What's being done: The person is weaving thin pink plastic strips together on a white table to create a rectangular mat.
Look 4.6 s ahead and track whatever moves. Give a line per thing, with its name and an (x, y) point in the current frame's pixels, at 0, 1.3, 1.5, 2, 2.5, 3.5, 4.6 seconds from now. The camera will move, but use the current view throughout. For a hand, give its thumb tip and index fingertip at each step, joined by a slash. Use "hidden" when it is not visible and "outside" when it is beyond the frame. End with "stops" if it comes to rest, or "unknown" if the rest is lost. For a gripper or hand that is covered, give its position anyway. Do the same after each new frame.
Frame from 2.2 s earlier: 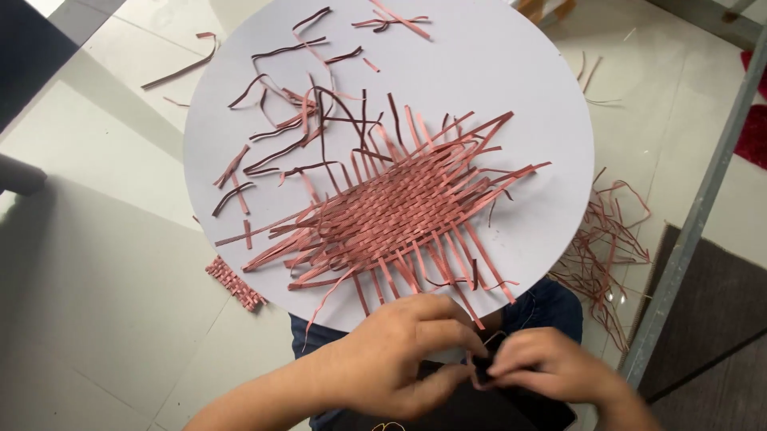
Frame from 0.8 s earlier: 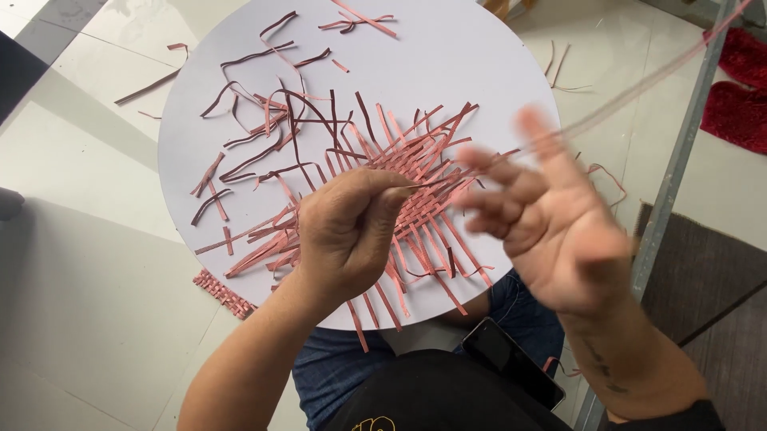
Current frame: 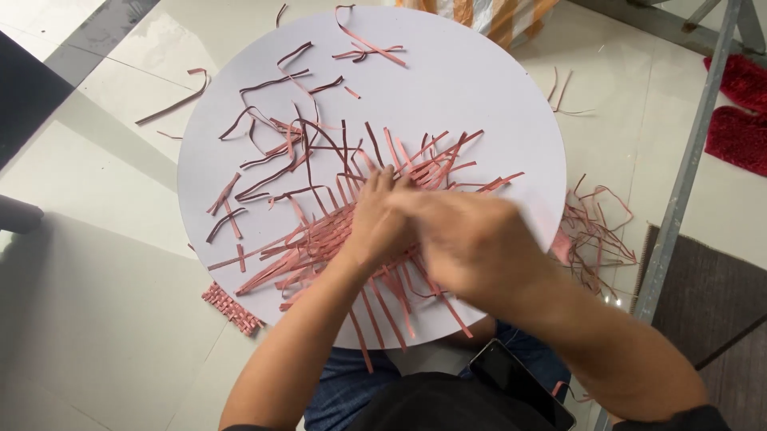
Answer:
long pink plastic strip: (479, 221) (505, 194) (504, 196) (512, 185) (510, 193) (503, 196) (478, 169)
pink woven mat: (374, 230) (413, 205) (415, 205) (416, 208) (412, 204) (416, 198) (403, 197)
left hand: (409, 206)/(404, 183) (407, 190)/(411, 189) (409, 191)/(412, 190) (409, 190)/(404, 184) (403, 188)/(404, 177) (412, 187)/(404, 178) (393, 183)/(391, 184)
right hand: (431, 220)/(395, 189) (416, 164)/(410, 160) (415, 164)/(412, 161) (429, 173)/(428, 174) (438, 163)/(441, 172) (427, 162)/(426, 172) (408, 173)/(402, 172)

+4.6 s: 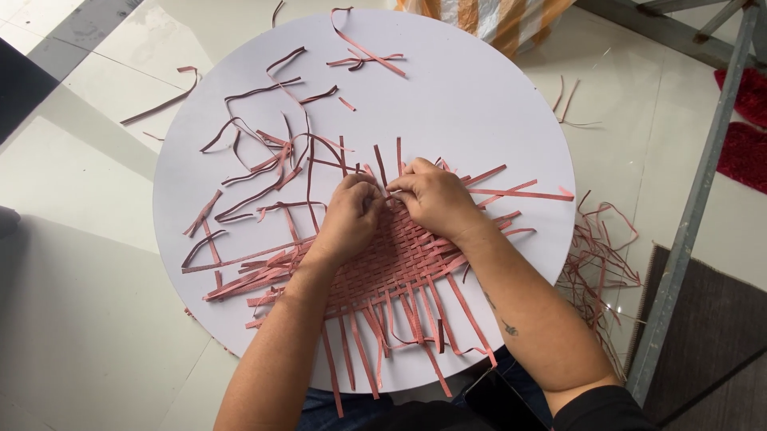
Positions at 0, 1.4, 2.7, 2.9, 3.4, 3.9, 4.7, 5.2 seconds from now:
long pink plastic strip: (473, 192) (466, 179) (437, 187) (432, 188) (423, 183) (404, 188) stops
left hand: (381, 203)/(380, 204) (364, 164)/(351, 165) (375, 200)/(379, 191) (372, 207)/(377, 199) (376, 205)/(385, 194) (356, 206)/(365, 197) (361, 211)/(374, 202) (359, 210)/(372, 195)
right hand: (397, 193)/(391, 192) (397, 197)/(394, 200) (399, 195)/(396, 199) (399, 196)/(397, 199) (398, 195)/(401, 197) (410, 189)/(405, 186) (378, 201)/(374, 200) (382, 196)/(377, 197)

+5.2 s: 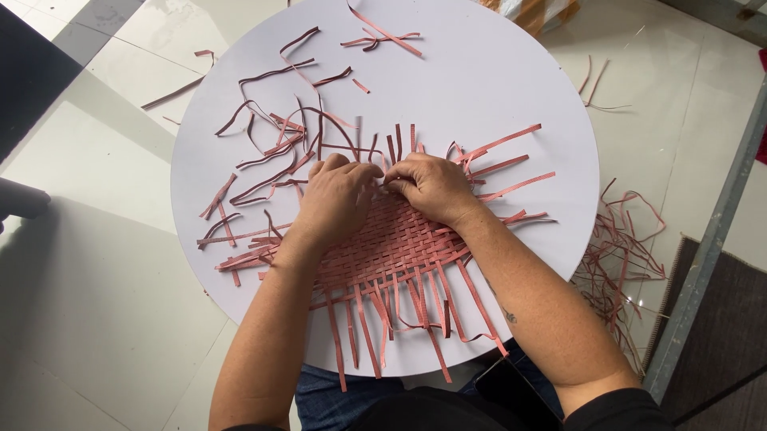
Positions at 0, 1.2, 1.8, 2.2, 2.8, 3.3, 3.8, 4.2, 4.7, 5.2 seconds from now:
long pink plastic strip: (407, 177) (404, 182) (403, 180) (398, 182) (396, 184) (391, 185) (386, 185) (385, 188) (389, 189) (381, 188)
left hand: (365, 195)/(378, 179) (358, 183)/(364, 184) (379, 169)/(367, 153) (364, 173)/(362, 174) (366, 185)/(371, 180) (365, 192)/(369, 191) (363, 184)/(365, 189) (360, 187)/(360, 187) (361, 188)/(359, 163) (366, 190)/(365, 184)
right hand: (388, 180)/(383, 181) (387, 183)/(383, 185) (390, 183)/(385, 185) (387, 182)/(385, 186) (390, 184)/(384, 183) (387, 188)/(382, 182) (381, 187)/(377, 190) stops

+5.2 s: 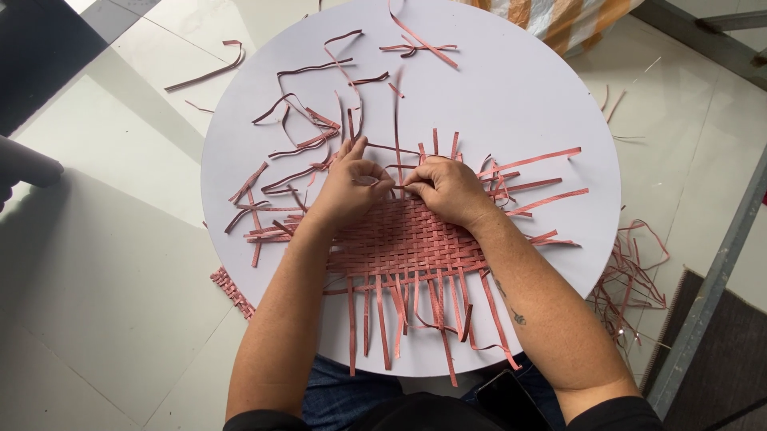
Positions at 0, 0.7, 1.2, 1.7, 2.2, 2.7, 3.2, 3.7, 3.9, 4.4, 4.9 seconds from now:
long pink plastic strip: (407, 186) (413, 182) (404, 183) (390, 184) (390, 186) (391, 181) (388, 184) (379, 185) (371, 186) (357, 186) (356, 171)
pink woven mat: (399, 238) (401, 237) (401, 237) (397, 239) (395, 237) (395, 238) (394, 238) (391, 238) (390, 237) (394, 234) (384, 233)
left hand: (392, 187)/(391, 181) (388, 187)/(395, 183) (379, 185)/(379, 187) (357, 189)/(358, 193) (375, 175)/(373, 189) (381, 183)/(381, 190) (371, 189)/(380, 184) (333, 192)/(328, 189) (321, 188)/(322, 192) (338, 187)/(336, 185) (332, 165)/(327, 163)
right hand: (407, 184)/(403, 188) (405, 182)/(405, 184) (402, 196)/(406, 181) (394, 188)/(395, 178) (385, 187)/(383, 188) (386, 177)/(381, 179) (383, 182)/(378, 181) (381, 192)/(381, 183) (381, 193)/(381, 184) (354, 188)/(350, 187) (351, 193)/(349, 189)

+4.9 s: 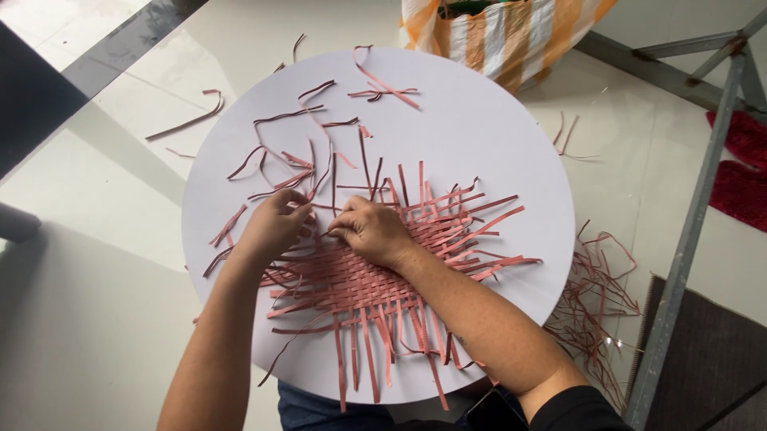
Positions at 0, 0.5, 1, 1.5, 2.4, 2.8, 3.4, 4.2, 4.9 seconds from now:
long pink plastic strip: (336, 212) (338, 223) (333, 227) (333, 225) (346, 226) (349, 226) (330, 233) (335, 242) (335, 243)
pink woven mat: (366, 268) (360, 276) (363, 271) (369, 272) (369, 268) (369, 267) (371, 265) (382, 263) (380, 263)
left hand: (312, 208)/(308, 206) (318, 223)/(317, 233) (324, 227)/(319, 216) (325, 233)/(328, 227) (324, 232)/(320, 230) (311, 234)/(316, 233) (285, 239)/(287, 239) (378, 254)/(373, 226) (370, 253)/(374, 231)
right hand: (332, 232)/(330, 229) (334, 228)/(332, 228) (336, 226)/(333, 228) (336, 224)/(339, 227) (355, 237)/(358, 219) (367, 254)/(389, 204) (374, 251)/(396, 212) (379, 250)/(399, 217) (379, 250)/(403, 226)

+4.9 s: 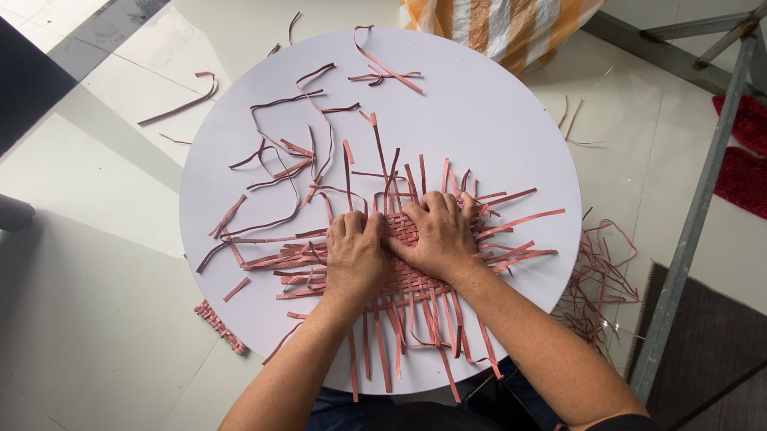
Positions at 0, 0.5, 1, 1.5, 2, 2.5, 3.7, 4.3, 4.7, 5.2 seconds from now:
pink woven mat: (386, 255) (388, 257) (388, 260) (388, 260) (389, 258) (396, 259) (405, 261) (400, 264) (405, 262) (409, 262)
left hand: (376, 245)/(380, 221) (376, 245)/(378, 226) (377, 249)/(376, 240) (379, 253)/(377, 239) (388, 247)/(381, 225) (392, 248)/(383, 236) (392, 250)/(382, 226) (396, 245)/(382, 235) (392, 255)/(395, 229) (423, 248)/(418, 222)
right hand: (384, 241)/(410, 217) (385, 239)/(411, 213) (387, 243)/(413, 223) (389, 244)/(412, 217) (389, 238)/(410, 216) (393, 238)/(415, 215) (396, 230)/(428, 217) (413, 235)/(434, 216) (425, 235)/(446, 214) (429, 235)/(450, 212)

